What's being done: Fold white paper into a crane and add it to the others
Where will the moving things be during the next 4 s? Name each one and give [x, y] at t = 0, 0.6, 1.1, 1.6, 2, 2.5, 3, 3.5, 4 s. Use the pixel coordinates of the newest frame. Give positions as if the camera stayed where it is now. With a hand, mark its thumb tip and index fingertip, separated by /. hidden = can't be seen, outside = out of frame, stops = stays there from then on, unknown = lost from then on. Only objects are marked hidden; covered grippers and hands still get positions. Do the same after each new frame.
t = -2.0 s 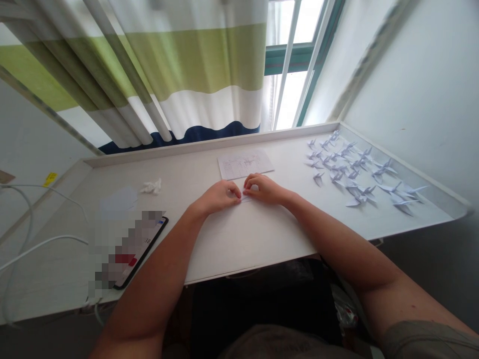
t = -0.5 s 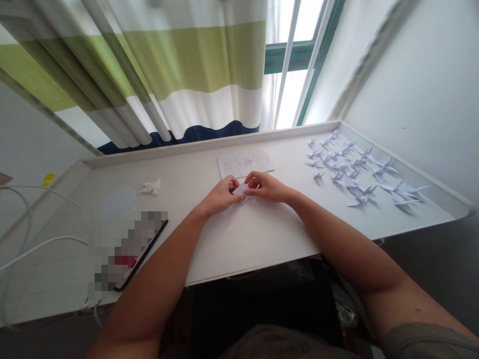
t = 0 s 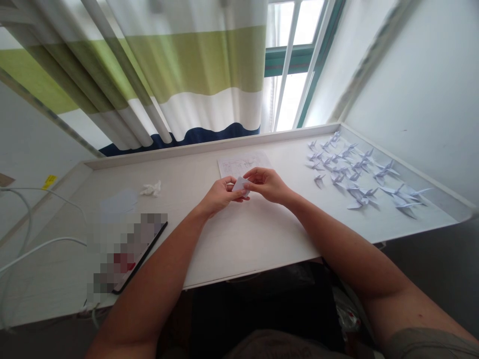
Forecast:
small folded white paper: [240, 185] [241, 184] [241, 184] [243, 184] [248, 187] stops
left hand: [252, 192]/[242, 189] [252, 194]/[244, 187] [252, 194]/[246, 186] [254, 195]/[251, 192] [248, 193]/[246, 197] [249, 189]/[249, 192] [246, 182]/[250, 190] [247, 183]/[251, 190] [251, 186]/[251, 192]

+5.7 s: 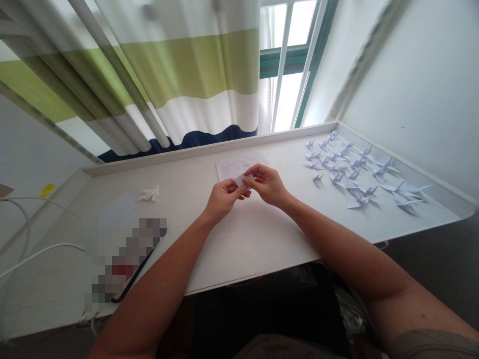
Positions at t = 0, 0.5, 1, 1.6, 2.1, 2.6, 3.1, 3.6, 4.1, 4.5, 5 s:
left hand: [252, 185]/[246, 189] [254, 186]/[250, 187] [253, 186]/[253, 187] [253, 190]/[253, 191] [253, 188]/[253, 191] [248, 181]/[250, 190] [243, 180]/[240, 184] stops
right hand: [241, 179]/[246, 179] [239, 183]/[250, 170] [241, 180]/[249, 169] [243, 179]/[247, 170] [242, 181]/[248, 169] [241, 180]/[244, 175] [242, 183]/[247, 172] [241, 183]/[247, 171] [241, 179]/[241, 176] stops

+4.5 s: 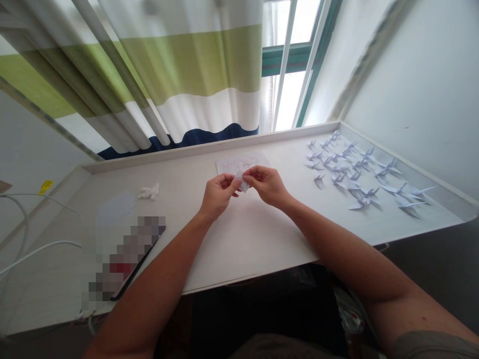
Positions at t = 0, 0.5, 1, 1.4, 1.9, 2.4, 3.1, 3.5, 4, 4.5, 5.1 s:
left hand: [247, 179]/[240, 181] [245, 177]/[243, 183] [248, 182]/[249, 185] [248, 182]/[252, 185] [250, 185]/[251, 187] [253, 187]/[253, 188] [249, 182]/[249, 185] [248, 178]/[249, 183] [252, 183]/[250, 189] [252, 182]/[250, 189] [255, 184]/[251, 191]
right hand: [240, 178]/[243, 178] [242, 177]/[243, 177] [243, 175]/[246, 174] [244, 175]/[246, 174] [244, 176]/[247, 174] [241, 181]/[244, 179] [246, 172]/[249, 174] [246, 172]/[250, 175] [245, 173]/[248, 174] [242, 179]/[249, 164] [243, 178]/[246, 164]

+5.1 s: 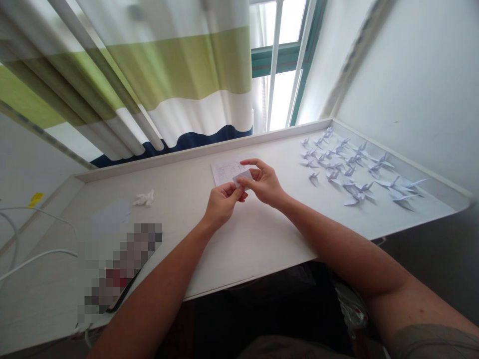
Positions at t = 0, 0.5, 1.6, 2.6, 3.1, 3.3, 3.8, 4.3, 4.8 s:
right hand: [237, 180]/[240, 166] [245, 164]/[238, 163] [240, 170]/[245, 183] [236, 175]/[233, 185] [246, 169]/[243, 187] [241, 173]/[245, 190] [241, 170]/[244, 188] [236, 178]/[241, 187] [241, 171]/[240, 187]

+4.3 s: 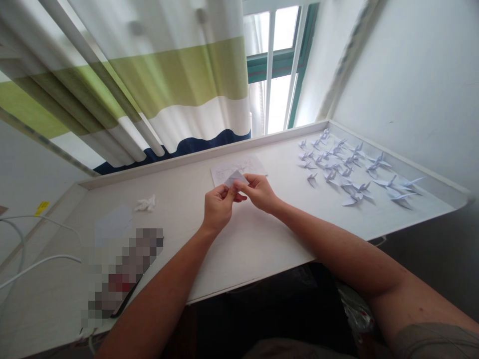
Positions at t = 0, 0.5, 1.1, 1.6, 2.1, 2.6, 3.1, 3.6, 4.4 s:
small folded white paper: [236, 179] [234, 181] [237, 183] [235, 184] [239, 181] [241, 190] [237, 189] [235, 182] [234, 184]
left hand: [242, 184]/[240, 193] [242, 183]/[240, 191] [241, 186]/[242, 188] [240, 186]/[236, 188] [238, 188]/[241, 180] [239, 185]/[242, 187] [234, 182]/[237, 188] [232, 179]/[234, 181] [241, 188]/[237, 183]
right hand: [234, 182]/[239, 191] [239, 175]/[239, 191] [241, 177]/[245, 188] [237, 178]/[240, 190] [240, 169]/[242, 185] [236, 181]/[235, 181] [237, 182]/[235, 186] [237, 177]/[242, 177] [232, 183]/[234, 185]

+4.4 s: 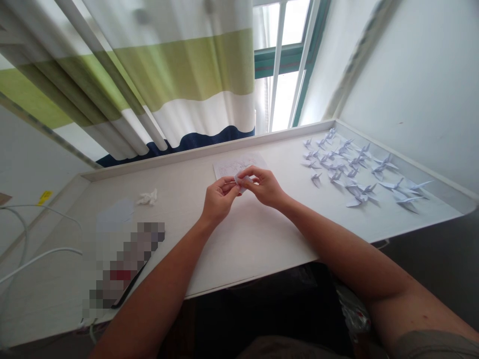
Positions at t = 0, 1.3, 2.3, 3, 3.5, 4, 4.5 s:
left hand: [245, 184]/[240, 180] [238, 177]/[239, 186] [242, 182]/[245, 180] [239, 178]/[241, 186] [230, 172]/[233, 181] [229, 173]/[232, 175] [238, 176]/[241, 175]
right hand: [236, 180]/[237, 181] [234, 184]/[239, 185] [236, 184]/[237, 186] [234, 187]/[237, 185] [233, 189]/[235, 190] [235, 185]/[231, 187] [237, 179]/[242, 179]

